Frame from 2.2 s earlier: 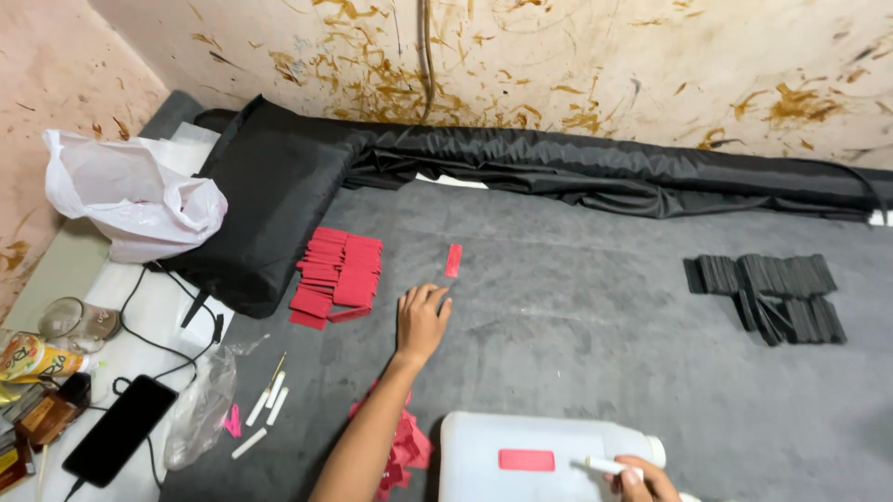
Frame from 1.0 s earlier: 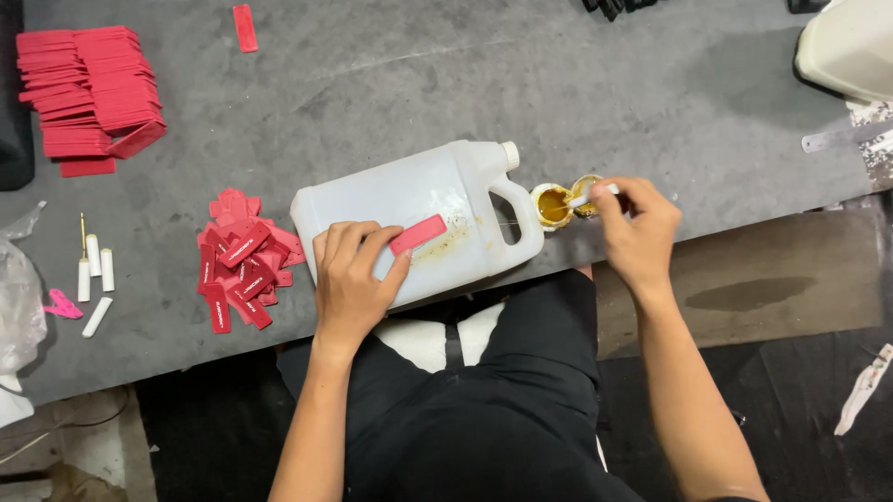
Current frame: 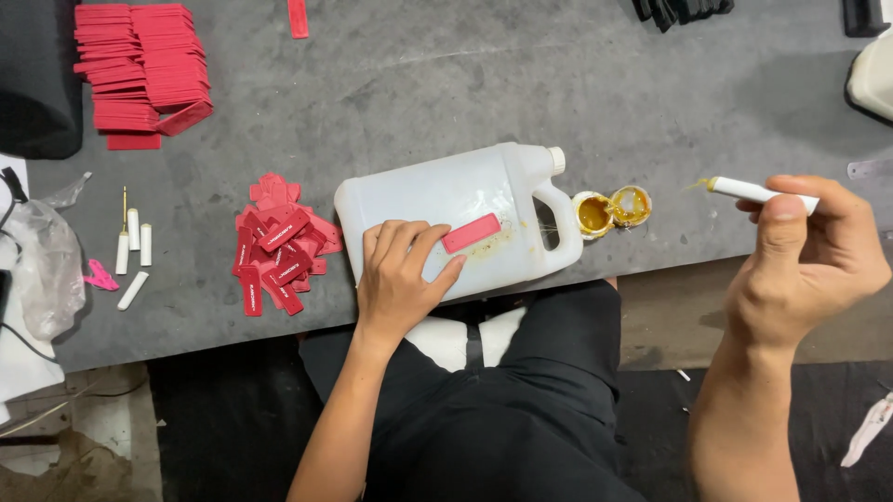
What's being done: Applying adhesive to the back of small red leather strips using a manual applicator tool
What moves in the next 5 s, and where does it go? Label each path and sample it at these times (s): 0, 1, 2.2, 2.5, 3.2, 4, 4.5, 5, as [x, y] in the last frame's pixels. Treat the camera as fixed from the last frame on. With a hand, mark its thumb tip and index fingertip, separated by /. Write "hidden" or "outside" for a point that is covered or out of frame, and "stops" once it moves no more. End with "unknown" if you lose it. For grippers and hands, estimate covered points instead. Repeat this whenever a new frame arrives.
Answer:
white glue applicator: [756, 194] [495, 228] [488, 230] [501, 220] [484, 227] [481, 223] [488, 216] [506, 211]
left hand: [459, 252]/[446, 233] [443, 244]/[435, 241] [406, 243]/[425, 231] stops
right hand: [787, 195]/[780, 186] [488, 222]/[488, 217] [483, 228]/[482, 223] [494, 216]/[493, 213] [478, 221]/[479, 218] [477, 217]/[475, 215] [489, 209]/[488, 207] [503, 207]/[503, 205]

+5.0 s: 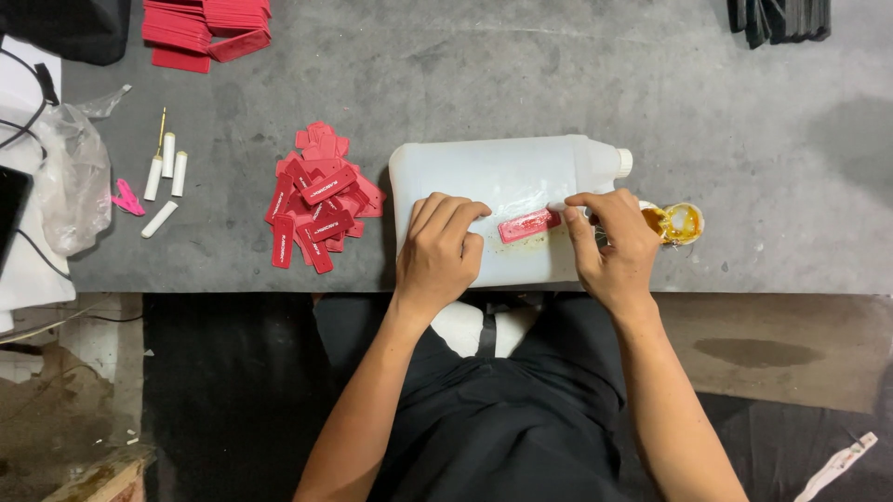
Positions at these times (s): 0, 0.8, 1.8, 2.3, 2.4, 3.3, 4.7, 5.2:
white glue applicator: [572, 211] [552, 240] [539, 247] [546, 243] [524, 251] [528, 253] [527, 227] [539, 232]
right hand: [570, 206]/[570, 204] [550, 238]/[549, 232] [541, 240]/[540, 236] [540, 243]/[540, 236] [522, 249]/[522, 243] [520, 244]/[519, 240] [525, 223]/[524, 220] [530, 230]/[528, 226]

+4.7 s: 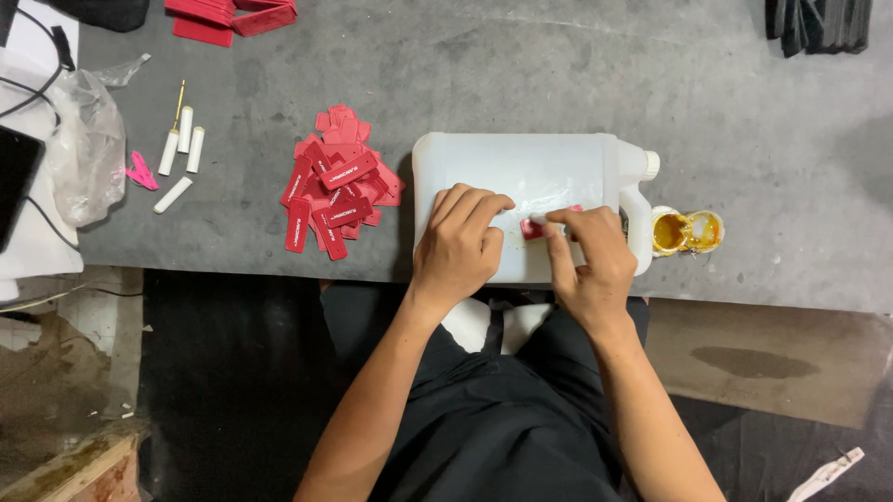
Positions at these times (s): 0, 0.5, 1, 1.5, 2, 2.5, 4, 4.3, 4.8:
white glue applicator: [553, 226] [566, 232] [564, 243] [567, 245] [566, 247] [605, 215] [603, 209] [603, 219] [575, 237]
right hand: [551, 221]/[550, 218] [556, 229]/[554, 224] [560, 240]/[559, 233] [563, 242]/[561, 235] [559, 242]/[557, 233] [598, 207]/[598, 201] [595, 204]/[595, 199] [599, 218]/[597, 214] [576, 228]/[573, 223]

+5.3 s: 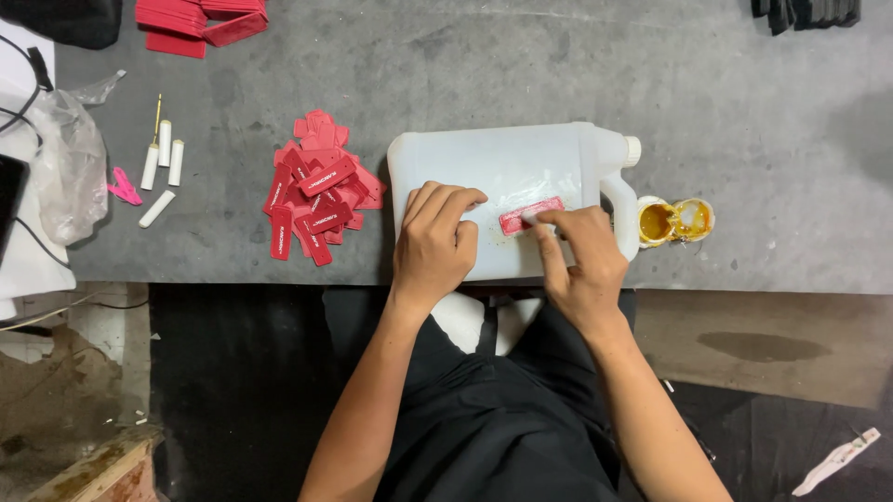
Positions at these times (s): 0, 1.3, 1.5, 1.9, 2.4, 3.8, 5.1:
white glue applicator: [544, 226] [572, 221] [544, 235] [527, 245] [583, 227] [606, 194] [560, 159]
red leather strip: [532, 215] [532, 215] [532, 215] [532, 215] [532, 215] [536, 233] outside
left hand: [453, 216]/[484, 202] [454, 215]/[484, 201] [453, 215]/[483, 201] [453, 216]/[482, 201] [454, 218]/[483, 201] [510, 241]/[514, 239] outside
right hand: [543, 221]/[538, 217] [565, 220]/[562, 216] [541, 236]/[538, 230] [525, 245]/[523, 240] [582, 220]/[580, 217] [621, 191]/[614, 184] [571, 158]/[564, 155]

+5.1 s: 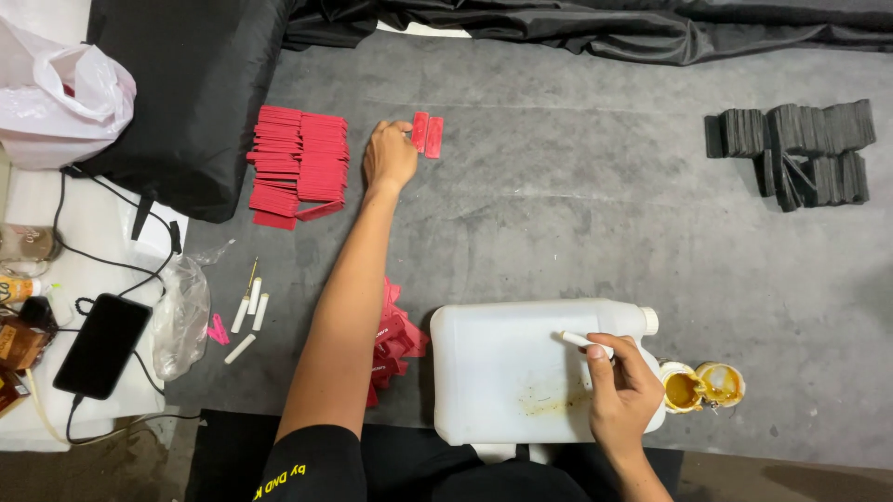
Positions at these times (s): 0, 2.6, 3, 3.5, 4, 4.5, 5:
white glue applicator: [586, 344] [592, 347] [673, 349] [640, 442] [636, 451] [647, 463] [664, 451]
red leather strip: [420, 131] [337, 71] [348, 108] hidden hidden hidden hidden
red leather strip: [434, 137] [350, 70] [361, 107] hidden hidden hidden hidden
red leather strip: hidden hidden hidden hidden [429, 340] [529, 375] [534, 373]
left hand: [399, 141]/[411, 129] [345, 83]/[329, 64] [377, 310]/[379, 302] [382, 358]/[373, 336] [412, 364]/[410, 358] [503, 390]/[504, 386] [530, 399]/[527, 373]
right hand: [595, 347]/[590, 340] [601, 349]/[596, 341] [701, 358]/[681, 350] [662, 451]/[652, 439] [654, 462]/[649, 446] [665, 471]/[657, 451] [681, 461]/[676, 441]

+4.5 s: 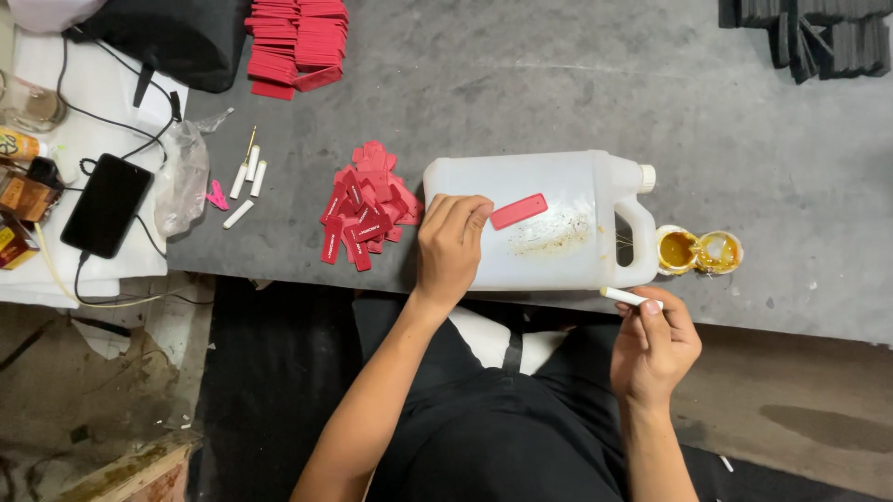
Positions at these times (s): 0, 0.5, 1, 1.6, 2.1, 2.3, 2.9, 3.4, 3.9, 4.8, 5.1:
white glue applicator: [631, 298] [648, 287] [734, 287] [703, 258] [732, 256] [726, 268] [757, 259] [582, 235] [553, 244] [555, 230] [544, 231]
red leather strip: [518, 211] [522, 213] [551, 237] stops
left hand: [489, 206]/[490, 208] [516, 225]/[514, 191] [548, 248]/[548, 222] [526, 228]/[537, 195] [497, 215]/[508, 203] [506, 214]/[517, 207] [507, 216]/[518, 208] [502, 213]/[514, 206] [501, 214]/[510, 205] stops
right hand: [648, 302]/[642, 288] [664, 292]/[661, 279] [753, 293]/[749, 284] [704, 251]/[704, 248] [739, 250]/[736, 248] [726, 261]/[722, 260] [766, 258]/[768, 252] [576, 228]/[575, 223] [546, 239]/[546, 233] [550, 224]/[548, 221] [539, 228]/[537, 223]

